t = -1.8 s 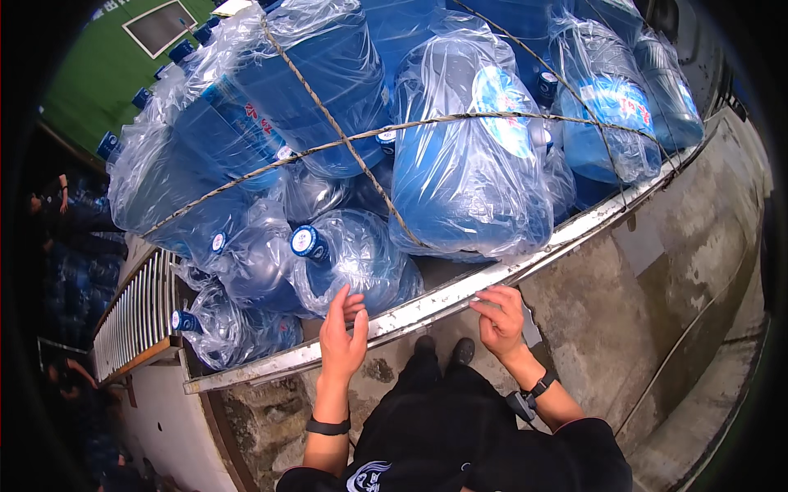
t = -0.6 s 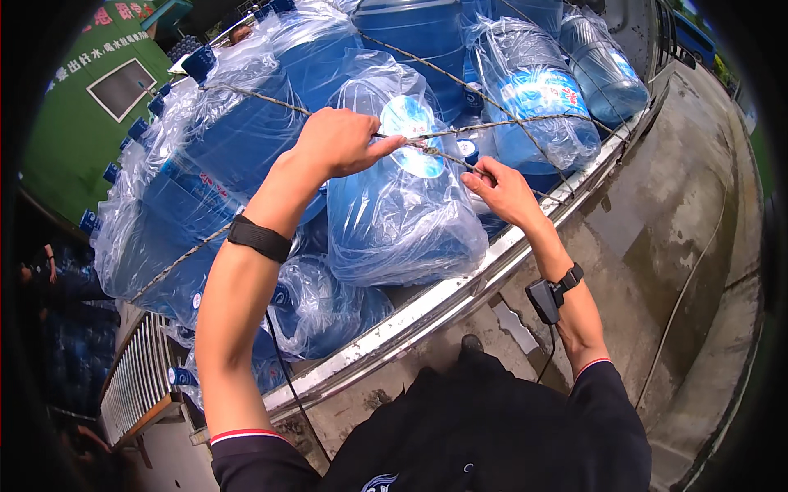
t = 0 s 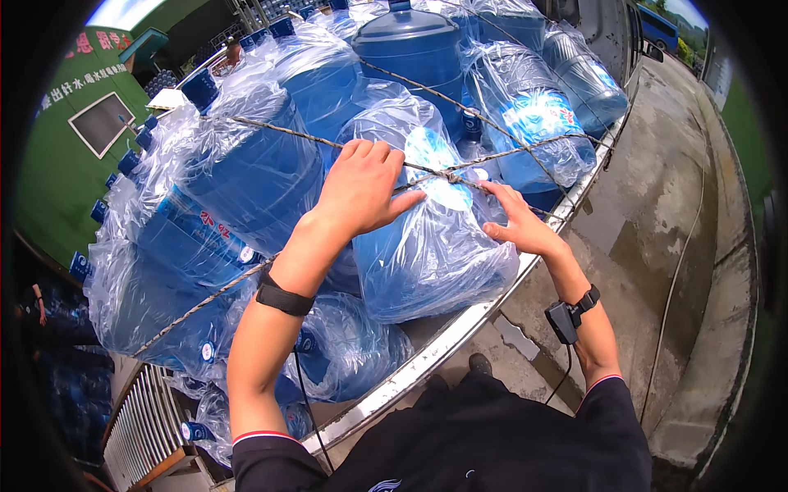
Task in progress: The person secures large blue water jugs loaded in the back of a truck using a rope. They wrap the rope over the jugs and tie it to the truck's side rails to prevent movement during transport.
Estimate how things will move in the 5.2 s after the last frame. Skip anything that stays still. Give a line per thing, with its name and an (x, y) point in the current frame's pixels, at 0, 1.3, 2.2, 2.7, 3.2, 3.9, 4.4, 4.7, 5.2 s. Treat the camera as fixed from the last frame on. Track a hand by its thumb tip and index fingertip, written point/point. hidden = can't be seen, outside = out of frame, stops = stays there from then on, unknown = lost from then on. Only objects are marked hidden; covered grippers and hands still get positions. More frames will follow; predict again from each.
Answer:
left hand: (416, 197)/(396, 160) (121, 174)/(123, 184) (326, 379)/(296, 344) (324, 368)/(294, 340) (300, 351)/(292, 337) (286, 352)/(278, 339) (280, 349)/(272, 337) (305, 358)/(283, 335) (406, 413)/(381, 391)
right hand: (478, 232)/(480, 182) (496, 286)/(501, 276) (487, 289)/(494, 269) (483, 292)/(491, 265) (489, 293)/(489, 263) (516, 210)/(520, 192) (533, 276)/(530, 284) (529, 276)/(528, 265) (525, 233)/(531, 203)

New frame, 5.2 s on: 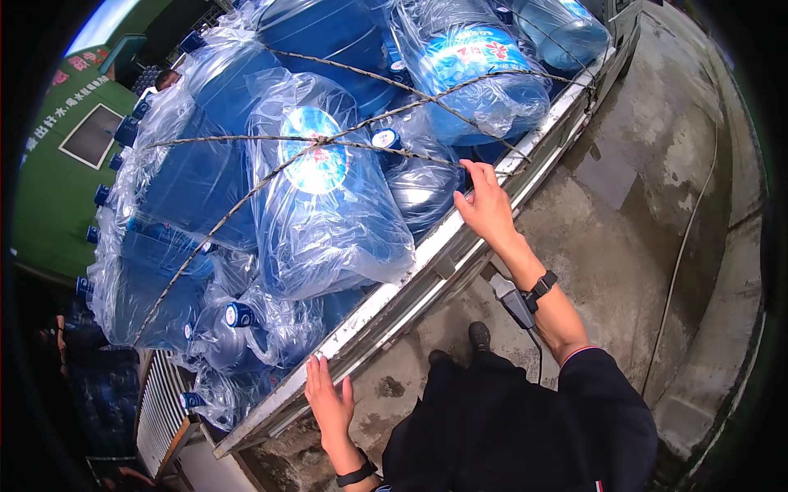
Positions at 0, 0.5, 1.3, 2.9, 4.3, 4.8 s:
left hand: (345, 380)/(320, 359) (354, 391)/(331, 370) (358, 383)/(339, 364) (71, 360)/(73, 329) (295, 360)/(294, 361) (294, 362)/(295, 363)
right hand: (459, 194)/(464, 159) (482, 254)/(488, 225) (450, 244)/(463, 177) (460, 238)/(470, 174) (370, 274)/(380, 189) (338, 225)/(333, 182)

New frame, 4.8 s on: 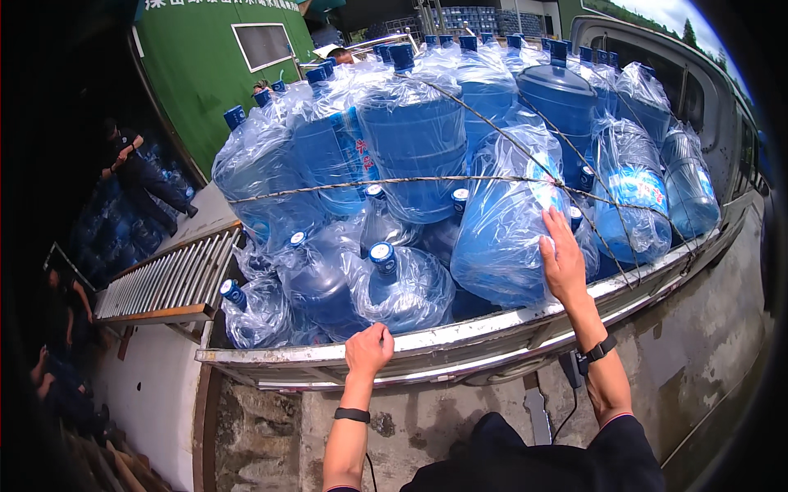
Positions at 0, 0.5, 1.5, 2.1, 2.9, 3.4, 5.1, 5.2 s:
braided rope: (557, 183) (557, 183) (557, 183) (557, 183) (557, 183) (557, 183) (381, 218) (393, 233)
left hand: (385, 331)/(384, 333) (387, 331)/(384, 335) (384, 333)/(384, 332) (383, 332)/(383, 332) (382, 333)/(382, 333) (382, 333)/(382, 333) (435, 264)/(437, 276) (459, 300)/(458, 308)
right hand: (544, 240)/(551, 213) (579, 238)/(575, 222) (578, 274)/(580, 280) stops

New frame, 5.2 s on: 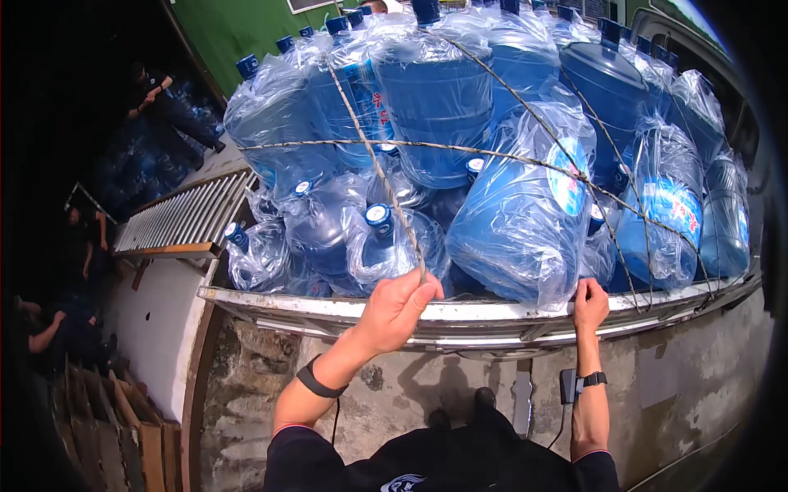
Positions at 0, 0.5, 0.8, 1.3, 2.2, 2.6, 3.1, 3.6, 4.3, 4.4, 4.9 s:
braided rope: (392, 197) (431, 218) (389, 201) (394, 146) (497, 213) (487, 169) (508, 189) (550, 270) (457, 325) (450, 323) (423, 327)
left hand: (435, 287)/(436, 293) (469, 367)/(482, 340) (340, 95)/(367, 110) outside (528, 107)/(528, 121) (531, 180)/(538, 193) (555, 219)/(565, 236) (575, 330)/(573, 336) (466, 368)/(456, 370) (445, 373)/(433, 375) (402, 328)/(406, 339)
right hand: (586, 281)/(584, 289) (490, 324)/(468, 339) (470, 338)/(465, 342) (492, 290)/(482, 302) (608, 319)/(576, 317) (641, 365)/(589, 391) (638, 403)/(600, 415) (589, 363)/(572, 382) (572, 311)/(574, 317) (575, 311)/(576, 317) (590, 312)/(590, 314)

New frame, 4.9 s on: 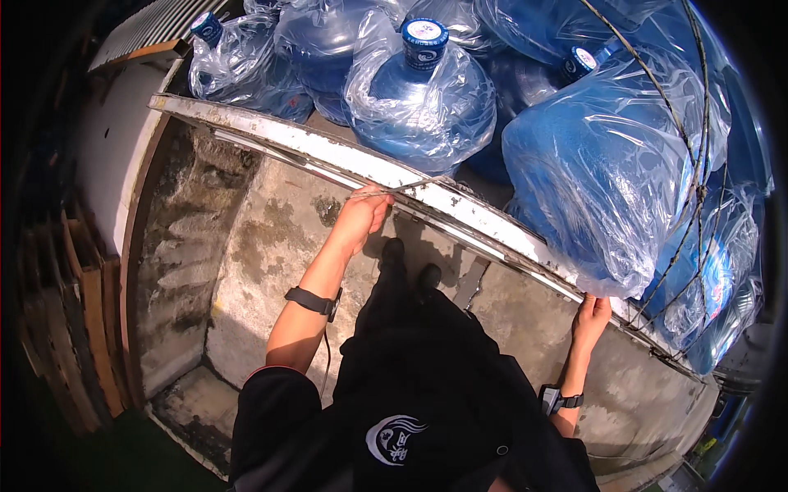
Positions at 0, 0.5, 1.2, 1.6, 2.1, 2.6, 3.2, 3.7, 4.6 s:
braided rope: (406, 187) (409, 225) (420, 247) (414, 244) (416, 251) (430, 293) (432, 285) outside (507, 142)
left hand: (386, 191)/(387, 206) (414, 277)/(397, 288) (431, 391)/(420, 389) (405, 407)/(394, 406) (402, 428)/(396, 434) (443, 417)/(419, 431) (466, 463)/(432, 469) outside (542, 84)/(532, 60)
right hand: (589, 289)/(587, 288) (555, 275)/(551, 287) (436, 296)/(438, 311) (418, 333)/(418, 347) (432, 335)/(431, 346) (425, 329)/(428, 338) (443, 346)/(435, 353) (451, 220)/(454, 188) (484, 241)/(463, 244)

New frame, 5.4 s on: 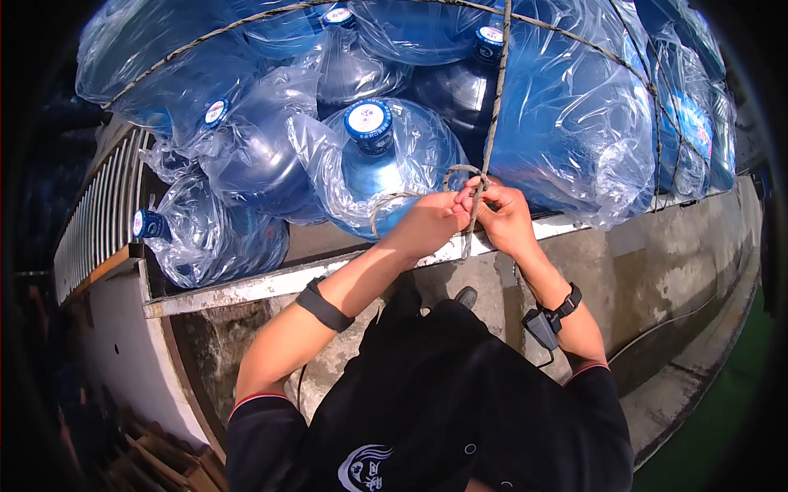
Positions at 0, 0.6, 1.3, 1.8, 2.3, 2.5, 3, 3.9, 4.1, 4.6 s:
braided rope: (483, 175) (472, 207) (472, 208) (482, 213) (487, 216) (485, 210) (467, 223) (462, 233) (463, 234) (468, 255)
left hand: (465, 220)/(472, 212) (414, 302)/(424, 315) (441, 265)/(438, 260) (441, 265)/(437, 257) (448, 279)/(445, 271) (446, 280)/(443, 283) (429, 302)/(422, 309) (427, 292)/(423, 303) (428, 290)/(424, 301) (431, 299)/(431, 307)
right hand: (463, 200)/(459, 203) (470, 266)/(475, 262) (443, 262)/(449, 257) (451, 260)/(457, 257) (448, 269)/(451, 273) (460, 275)/(466, 268) (472, 247)/(468, 228) (471, 257)/(474, 254) (462, 284)/(466, 285) (481, 291)/(472, 281)

